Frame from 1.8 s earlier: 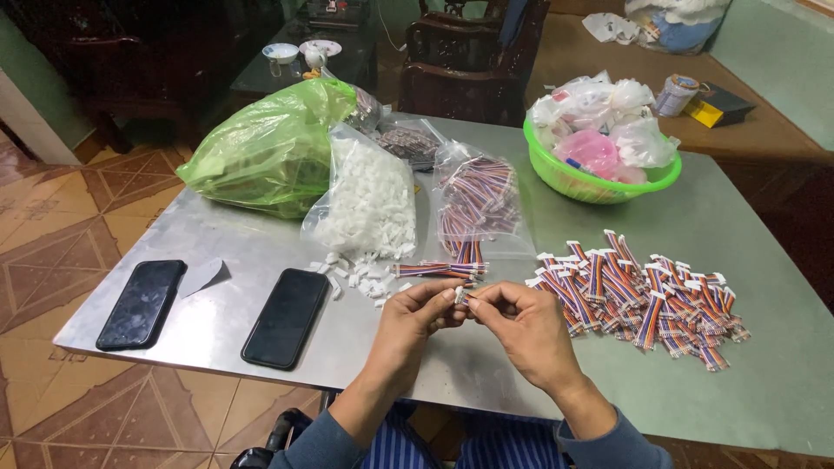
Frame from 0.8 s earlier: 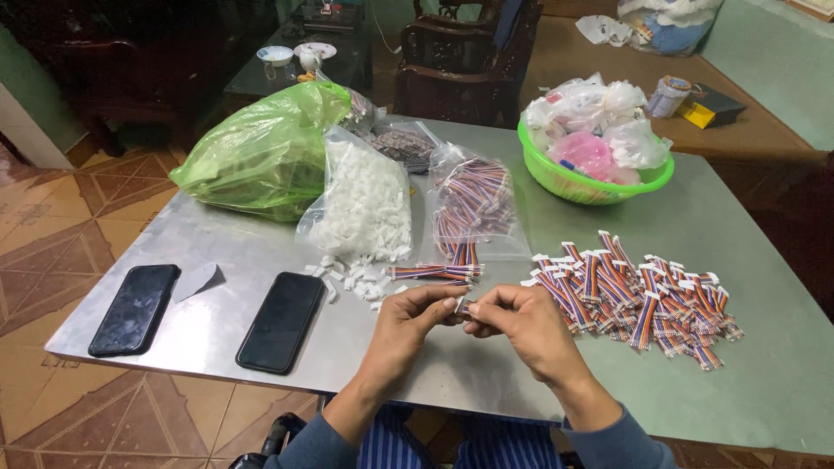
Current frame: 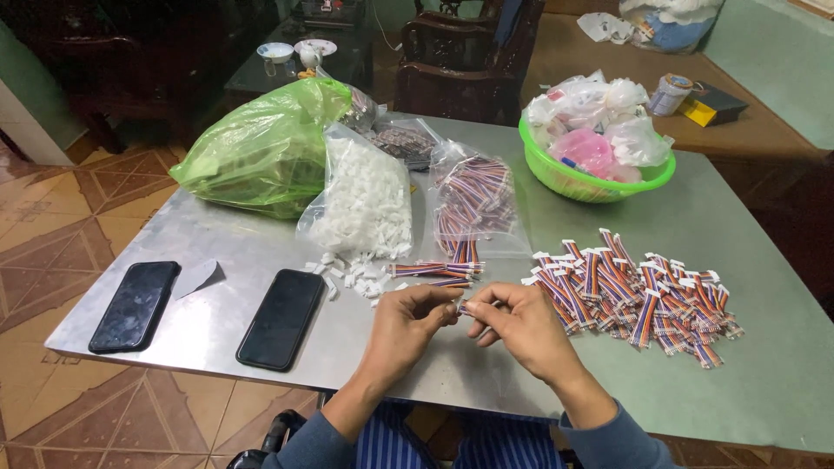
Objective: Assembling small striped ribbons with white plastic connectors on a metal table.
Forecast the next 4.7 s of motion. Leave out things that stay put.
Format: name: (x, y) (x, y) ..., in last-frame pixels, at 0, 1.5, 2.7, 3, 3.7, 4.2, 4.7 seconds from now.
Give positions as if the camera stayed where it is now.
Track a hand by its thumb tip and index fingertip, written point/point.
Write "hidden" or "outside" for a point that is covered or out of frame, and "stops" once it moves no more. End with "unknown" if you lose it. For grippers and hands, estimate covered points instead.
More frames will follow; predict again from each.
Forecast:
white plastic connector: (460, 306) (446, 301) (453, 298) (453, 295) (467, 291) stops
striped ribbon cable: (447, 283) (447, 283) (447, 283) (447, 283) (447, 283) (440, 286) (429, 286)
left hand: (455, 308)/(461, 291) (447, 290)/(446, 310) (444, 289)/(439, 315) (448, 292)/(442, 315) (412, 278)/(418, 275) (415, 300)/(430, 280) (416, 298)/(424, 294)
right hand: (470, 309)/(464, 318) (455, 309)/(453, 309) (451, 310)/(452, 316) (451, 309)/(450, 318) (465, 302)/(466, 314) (462, 304)/(463, 316) (466, 303)/(468, 297)

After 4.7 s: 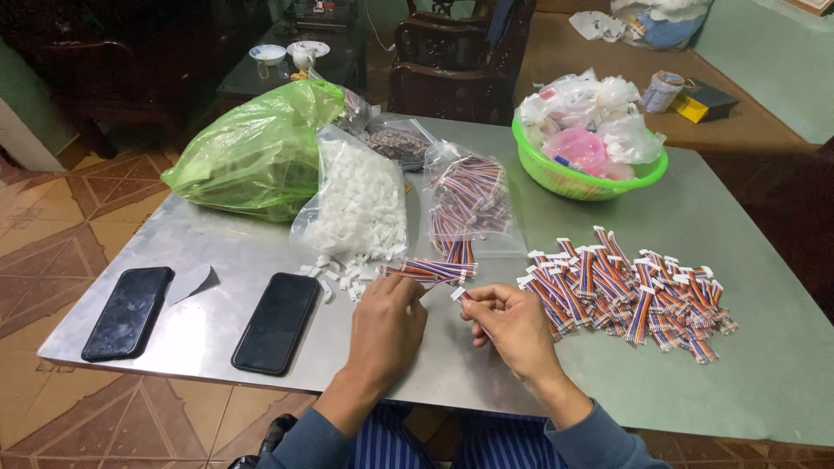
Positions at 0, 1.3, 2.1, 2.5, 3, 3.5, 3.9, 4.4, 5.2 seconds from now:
striped ribbon cable: (474, 310) (532, 309) stops
white plastic connector: (457, 293) (502, 299) (502, 299) (502, 299) (502, 299) hidden hidden hidden hidden
striped ribbon cable: (425, 289) (465, 294) (444, 350) (458, 356) (439, 332) (467, 307) (459, 315) (460, 313) (449, 320)
left hand: (412, 301)/(421, 297) (464, 326)/(444, 267) (436, 321)/(431, 324) (448, 323)/(442, 330) (433, 311)/(422, 326) (370, 309)/(378, 298) (380, 321)/(382, 312) (432, 324)/(432, 303) (431, 307)/(436, 297)
right hand: (463, 305)/(464, 299) (456, 315)/(456, 316) (426, 334)/(436, 342) (439, 342)/(451, 349) (432, 327)/(426, 329) (459, 308)/(461, 311) (451, 319)/(452, 321) (454, 317)/(455, 322) (447, 320)/(444, 327)

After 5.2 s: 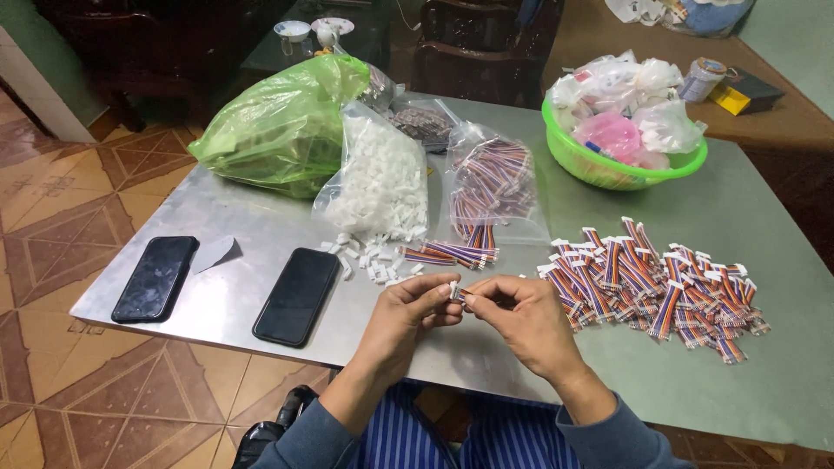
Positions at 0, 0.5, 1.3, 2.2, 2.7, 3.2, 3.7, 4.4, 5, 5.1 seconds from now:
white plastic connector: (452, 289) (455, 293) (457, 297) (461, 299) (464, 304) (461, 302) stops
left hand: (450, 288)/(455, 279) (453, 289)/(459, 280) (454, 294)/(460, 282) (458, 299)/(462, 285) stops

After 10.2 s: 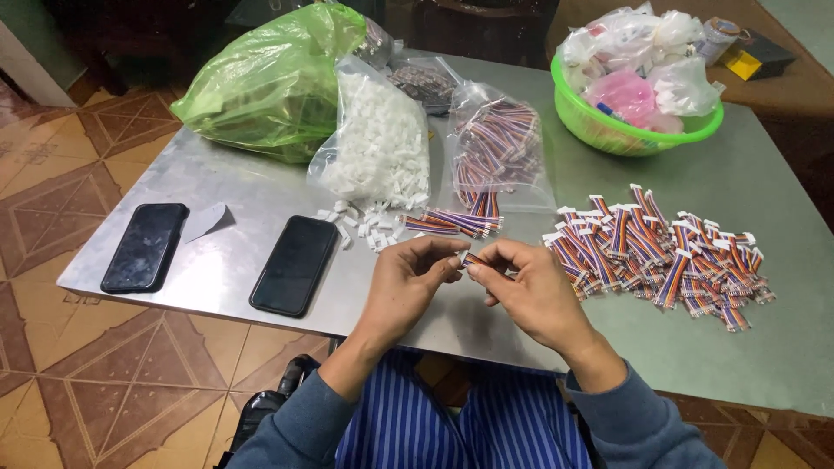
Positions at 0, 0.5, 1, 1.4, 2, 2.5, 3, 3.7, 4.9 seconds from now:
striped ribbon cable: (480, 263) (474, 268) (472, 264) (470, 269) (474, 271) (468, 267) (472, 265) (462, 264) (566, 267)
white plastic connector: (463, 257) (461, 260) (459, 257) (459, 261) (465, 263) (458, 260) (464, 256) (452, 251) (548, 243)
striped ribbon cable: hidden hidden hidden hidden (430, 226) (430, 226) (430, 226) (430, 226) (429, 253)
left hand: (460, 259)/(468, 242) (458, 264)/(463, 248) (453, 248)/(458, 256) (459, 250)/(461, 261) (461, 253)/(468, 264) (452, 251)/(457, 267) (457, 252)/(463, 265) (447, 242)/(450, 261) (412, 260)/(422, 242)
right hand: (472, 270)/(466, 272) (464, 273)/(464, 276) (463, 273)/(464, 272) (470, 263)/(465, 269) (472, 260)/(466, 270) (457, 270)/(460, 271) (462, 266)/(459, 272) (461, 272)/(458, 273) (461, 252)/(454, 244)

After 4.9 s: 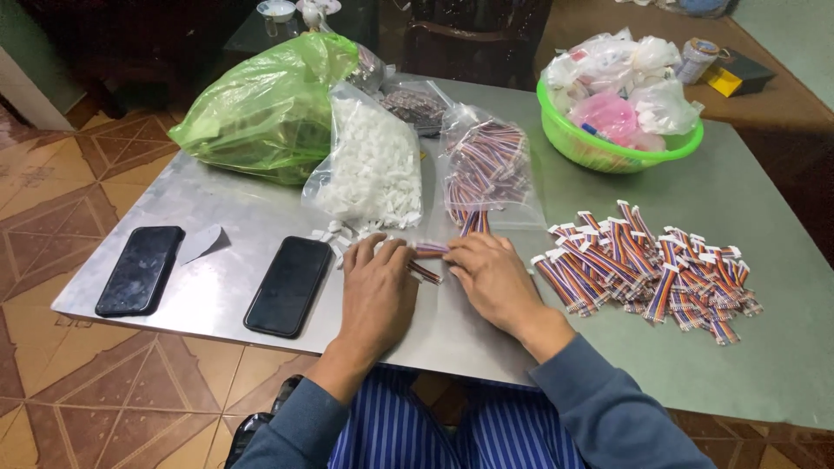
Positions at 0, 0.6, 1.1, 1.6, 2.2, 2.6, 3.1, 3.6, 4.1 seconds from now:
striped ribbon cable: (421, 270) (430, 277) (423, 270) (434, 263) (429, 254) (437, 256) (433, 253) (455, 263) (467, 285)
clear bag of ribbon cables: (487, 167) (487, 167) (487, 167) (487, 167) (484, 162) (477, 164) (462, 172) (468, 180) (468, 180)
bunch of ribbon cables with connectors: (580, 267) (580, 267) (596, 267) (607, 254) stops
left hand: (405, 277)/(414, 260) (430, 286)/(423, 273) (421, 267)/(429, 253) (423, 282)/(426, 274) (423, 278)/(426, 271) (431, 277)/(433, 274) (434, 277)/(435, 271) (459, 294)/(439, 248) (471, 322)/(448, 252)
right hand: (453, 269)/(446, 261) (477, 293)/(481, 248) (560, 279)/(549, 249) (585, 286)/(577, 252) (493, 197)/(512, 195) (501, 195)/(480, 178) (485, 250)/(471, 192) (445, 293)/(447, 284) (457, 294)/(459, 296)

